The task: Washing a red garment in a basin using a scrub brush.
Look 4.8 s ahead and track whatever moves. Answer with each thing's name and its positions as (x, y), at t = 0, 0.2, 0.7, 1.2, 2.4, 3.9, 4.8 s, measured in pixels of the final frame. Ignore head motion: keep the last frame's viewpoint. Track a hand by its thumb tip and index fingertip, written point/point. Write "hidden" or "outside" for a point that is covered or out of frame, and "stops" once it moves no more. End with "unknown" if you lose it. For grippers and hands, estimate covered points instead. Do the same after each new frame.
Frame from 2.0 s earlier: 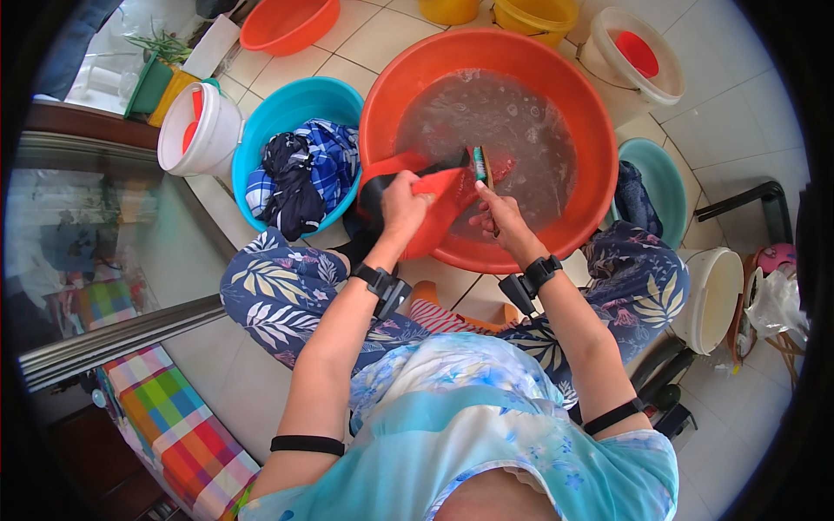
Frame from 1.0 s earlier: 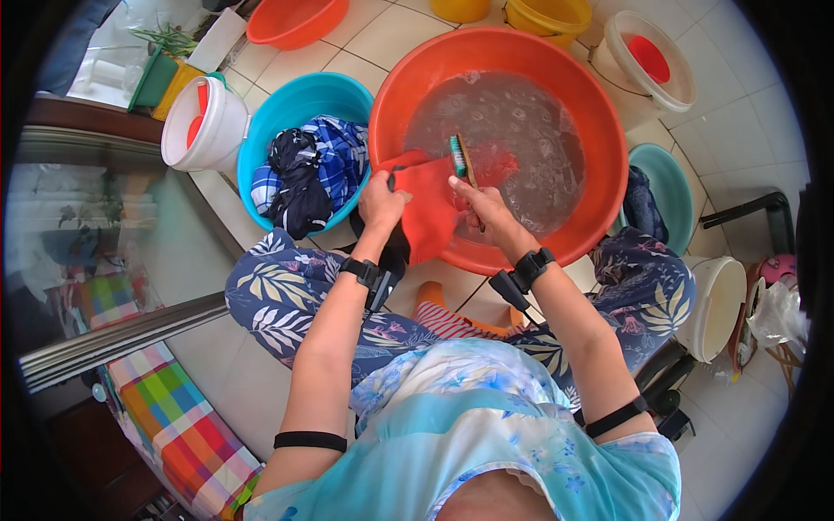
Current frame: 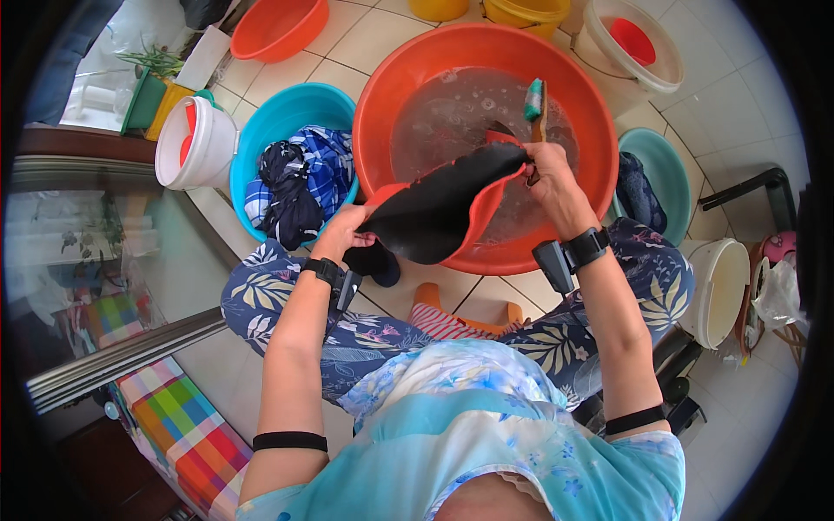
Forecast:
red garment with black lining: (437, 208) (451, 155) (415, 161) (385, 184) (392, 180) (386, 193) (387, 172)
wooden scrub brush with green bristles: (537, 107) (573, 73) (511, 164) (437, 221) (424, 236) (394, 171) (367, 178)
left hand: (380, 201)/(376, 213) (374, 145)/(371, 149) (354, 96)/(353, 89) (318, 161)/(305, 145) (371, 202)/(330, 179) (373, 188)/(344, 167) (329, 154)/(330, 153)
right hand: (522, 146)/(520, 147) (547, 105)/(548, 104) (495, 211)/(497, 210) (433, 256)/(447, 261) (425, 262)/(444, 258) (410, 196)/(418, 180) (387, 205)/(386, 184)

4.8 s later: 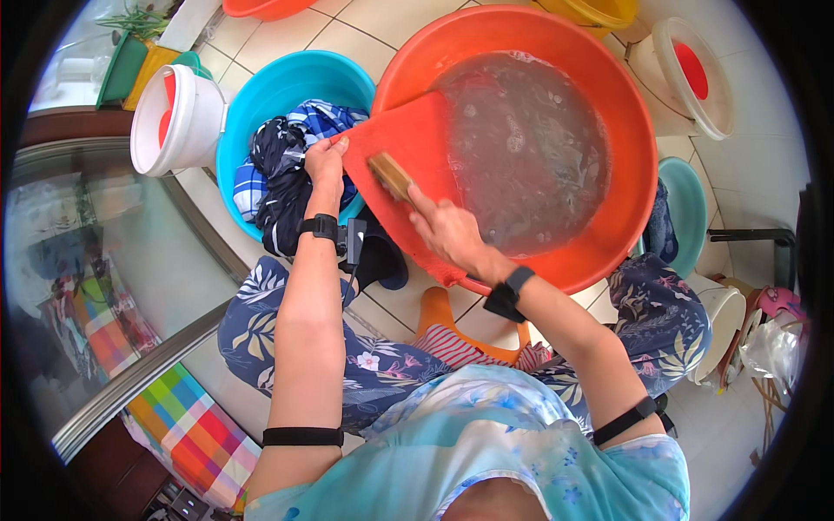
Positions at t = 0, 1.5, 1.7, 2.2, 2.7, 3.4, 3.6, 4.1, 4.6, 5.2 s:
red garment with black lining: (410, 163) (432, 174) (429, 175) (443, 172) (433, 163) (424, 173) (420, 182) (427, 184) (429, 180) (422, 180)
wooden scrub brush with green bristles: (394, 178) (456, 243) (459, 238) (471, 242) (436, 213) (419, 250) (477, 223) (483, 236) (464, 236) (498, 228)
left hand: (344, 137)/(345, 135) (421, 209)/(408, 157) (408, 187)/(401, 137) (422, 167)/(411, 156) (369, 172)/(374, 143) (405, 199)/(360, 149) (407, 204)/(357, 155) (433, 245)/(380, 182) (441, 242)/(388, 181) (434, 247)/(386, 183)
right hand: (416, 213)/(415, 187) (468, 261)/(473, 267) (471, 255)/(479, 267) (482, 253)/(486, 261) (445, 244)/(450, 240) (431, 293)/(440, 265) (488, 249)/(496, 242) (498, 251)/(499, 264) (471, 249)/(477, 256) (506, 233)/(512, 238)

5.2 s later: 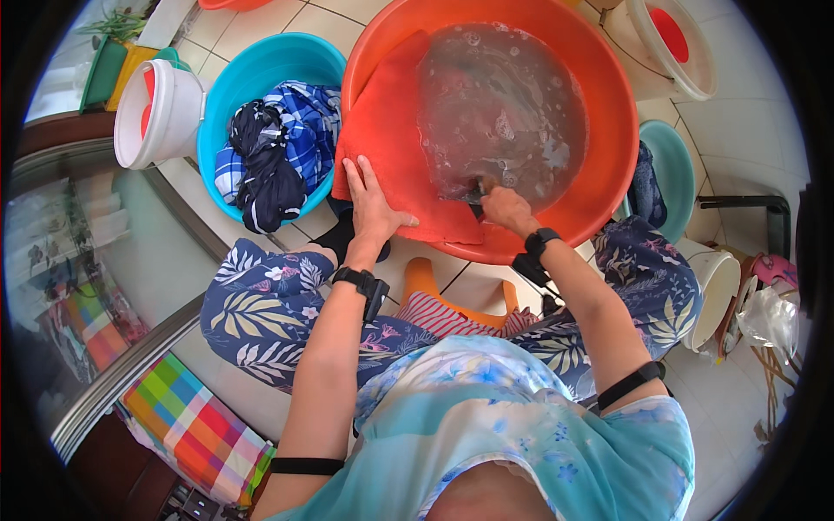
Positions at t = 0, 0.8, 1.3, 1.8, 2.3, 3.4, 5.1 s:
wooden scrub brush with green bristles: (477, 195) (404, 101) (403, 92) (413, 89) (393, 166) (457, 130) (390, 163)
left hand: (411, 216)/(358, 155) (388, 193)/(338, 134) (389, 194)/(336, 137) (389, 197)/(334, 139) (389, 199)/(332, 140) (389, 193)/(334, 134) (388, 192)/(335, 134)
right hand: (485, 199)/(492, 205) (395, 121)/(403, 125) (387, 107)/(396, 114) (415, 101)/(424, 110) (402, 186)/(406, 188) (449, 141)/(453, 146) (398, 173)/(395, 178)

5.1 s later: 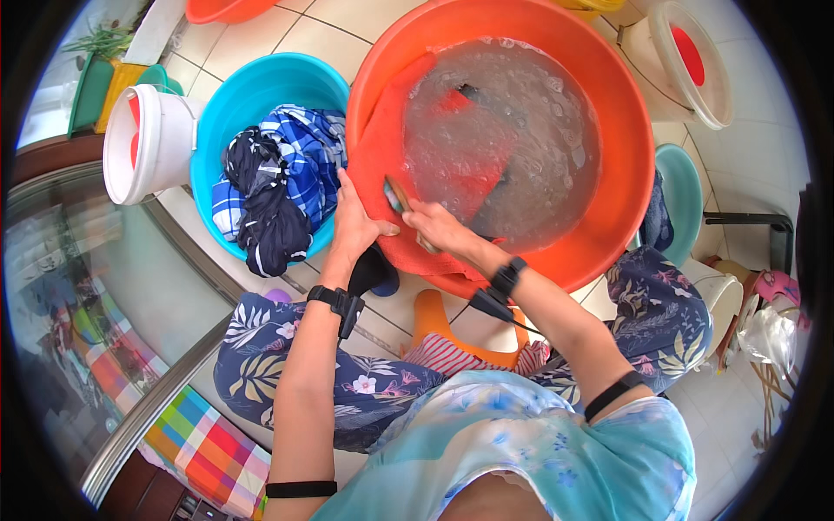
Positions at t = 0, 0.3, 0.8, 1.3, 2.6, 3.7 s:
red garment with black lining: (388, 176) (391, 189) (439, 231) (460, 237) (468, 187) (431, 224)
wooden scrub brush with green bristles: (397, 199) (418, 171) (446, 159) (456, 182) (516, 199) (417, 268)
left hand: (396, 230)/(338, 169) (394, 228)/(350, 174) (429, 213)/(417, 206) (478, 279)/(470, 276) (401, 104)/(377, 58) (349, 173)/(341, 150)
right hand: (407, 211)/(403, 214) (419, 186)/(418, 196) (447, 199)/(459, 209) (457, 236)/(472, 235) (561, 253)/(561, 242) (462, 300)/(460, 285)

